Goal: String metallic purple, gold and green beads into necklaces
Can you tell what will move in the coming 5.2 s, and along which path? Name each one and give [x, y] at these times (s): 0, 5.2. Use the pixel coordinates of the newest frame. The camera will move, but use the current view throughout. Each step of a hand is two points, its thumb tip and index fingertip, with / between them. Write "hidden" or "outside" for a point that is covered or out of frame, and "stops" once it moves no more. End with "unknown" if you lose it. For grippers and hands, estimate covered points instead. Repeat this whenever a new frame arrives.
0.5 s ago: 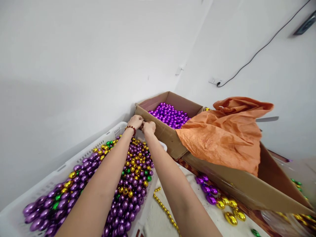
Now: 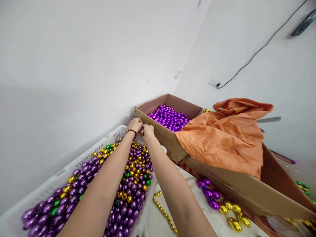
left hand: [142, 124]/[143, 124] [122, 122]/[124, 118]

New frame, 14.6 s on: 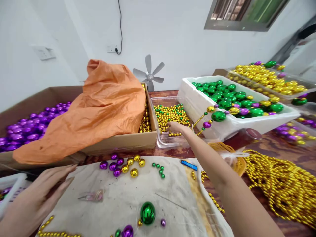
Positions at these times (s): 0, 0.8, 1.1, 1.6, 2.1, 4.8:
left hand: [66, 183]/[76, 161] [130, 132]/[130, 130] [130, 131]/[129, 130] [129, 131]/[129, 131] [130, 130]/[127, 134] outside
right hand: [167, 130]/[166, 129] [173, 124]/[176, 124] [172, 114]/[173, 114] [156, 111]/[157, 107] [159, 116]/[160, 115] unknown

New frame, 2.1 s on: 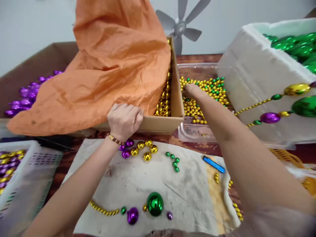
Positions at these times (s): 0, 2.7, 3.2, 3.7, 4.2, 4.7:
left hand: [142, 110]/[138, 115] outside outside outside outside outside

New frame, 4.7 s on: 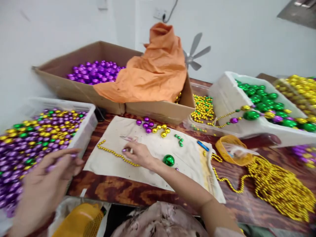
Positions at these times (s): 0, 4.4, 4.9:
handful of small purple beads: [62, 163] [156, 140] [156, 140]
handful of small gold beads: hidden [202, 100] [209, 104]
right hand: [123, 152]/[123, 151] [202, 95]/[201, 95] [210, 95]/[208, 100]

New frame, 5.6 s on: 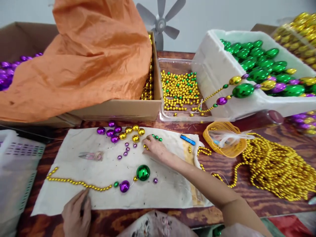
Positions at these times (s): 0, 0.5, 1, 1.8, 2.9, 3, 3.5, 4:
thin white thread: hidden hidden hidden hidden hidden hidden [55, 151] [44, 176]
left hand: [89, 201]/[88, 191] [89, 200]/[88, 191] [89, 201]/[89, 191] [84, 204]/[84, 194] [69, 191]/[70, 181] [53, 184]/[56, 176] [61, 155]/[63, 153] [39, 182]/[43, 179]
right hand: [144, 151]/[143, 144] [187, 114]/[185, 115] [167, 159]/[167, 159] [173, 170]/[172, 170] [160, 193]/[161, 189] [158, 194]/[159, 190] [120, 193]/[121, 190] [49, 171]/[54, 183]

